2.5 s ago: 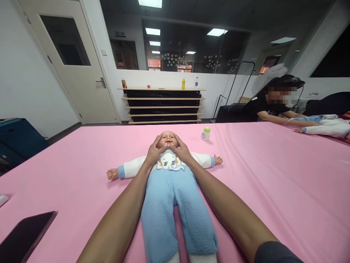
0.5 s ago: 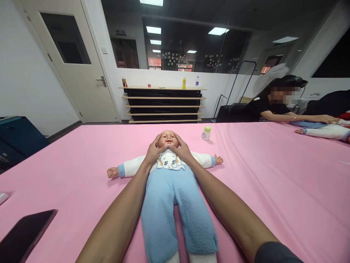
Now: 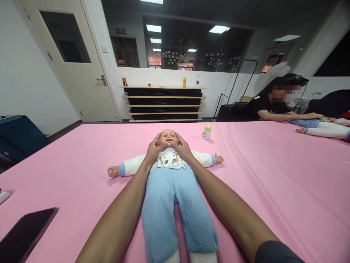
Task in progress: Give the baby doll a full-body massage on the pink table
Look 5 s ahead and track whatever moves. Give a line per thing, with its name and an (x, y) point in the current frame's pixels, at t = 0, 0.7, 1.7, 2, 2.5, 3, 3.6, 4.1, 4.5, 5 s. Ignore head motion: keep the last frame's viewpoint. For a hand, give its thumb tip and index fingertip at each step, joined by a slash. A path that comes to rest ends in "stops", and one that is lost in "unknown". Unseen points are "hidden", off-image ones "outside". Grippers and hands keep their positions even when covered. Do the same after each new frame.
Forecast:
left hand: (166, 142)/(162, 133) (168, 144)/(162, 133) (167, 143)/(161, 133) (165, 141)/(161, 133) (167, 143)/(161, 133) (168, 145)/(161, 134) (168, 145)/(161, 134) (168, 145)/(160, 134) (160, 138)/(161, 134) (159, 137)/(161, 135)
right hand: (173, 141)/(175, 132) (171, 144)/(176, 132) (172, 143)/(176, 132) (177, 139)/(176, 133) (172, 143)/(176, 132) (171, 145)/(176, 132) (171, 145)/(176, 132) (171, 144)/(176, 132) (179, 137)/(176, 133) (178, 137)/(178, 133)

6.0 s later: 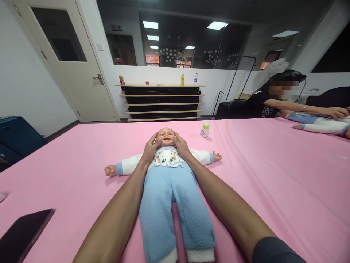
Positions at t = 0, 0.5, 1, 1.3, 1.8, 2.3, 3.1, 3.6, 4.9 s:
left hand: (161, 139)/(159, 132) (161, 139)/(158, 132) (158, 137)/(158, 132) (165, 142)/(159, 132) (166, 143)/(158, 132) (163, 140)/(158, 132) (167, 143)/(158, 131) (162, 139)/(159, 132) (167, 142)/(158, 131)
right hand: (174, 137)/(174, 131) (174, 136)/(175, 131) (176, 135)/(175, 131) (169, 142)/(175, 131) (168, 142)/(175, 131) (173, 137)/(175, 132) (169, 141)/(175, 131) (173, 137)/(175, 131) (168, 142)/(175, 130)

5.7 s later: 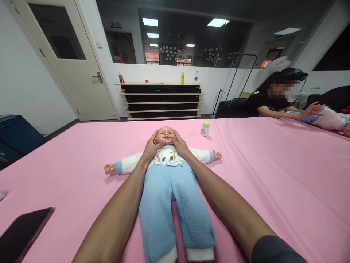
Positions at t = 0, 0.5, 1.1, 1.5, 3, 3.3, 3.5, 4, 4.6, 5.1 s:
right hand: (172, 136)/(175, 129) (171, 138)/(175, 129) (170, 139)/(174, 129) (170, 138)/(175, 129) (168, 142)/(175, 129) (171, 139)/(174, 130) (176, 135)/(175, 130) (172, 137)/(174, 130) (169, 140)/(175, 129) (168, 142)/(175, 129)

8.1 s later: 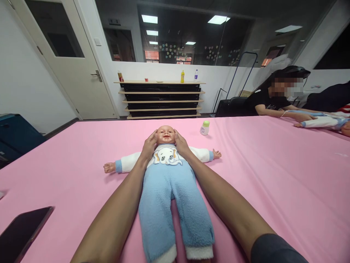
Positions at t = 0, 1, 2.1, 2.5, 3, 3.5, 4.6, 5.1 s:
left hand: (158, 134)/(158, 130) (165, 141)/(158, 130) (162, 138)/(157, 130) (164, 140)/(158, 129) (161, 137)/(158, 130) (159, 135)/(157, 130) (164, 140)/(157, 129) (160, 136)/(157, 130)
right hand: (175, 133)/(174, 128) (167, 140)/(175, 128) (169, 138)/(174, 128) (167, 140)/(175, 128) (170, 137)/(174, 128) (172, 135)/(174, 129) (168, 140)/(175, 128) (174, 134)/(174, 128)

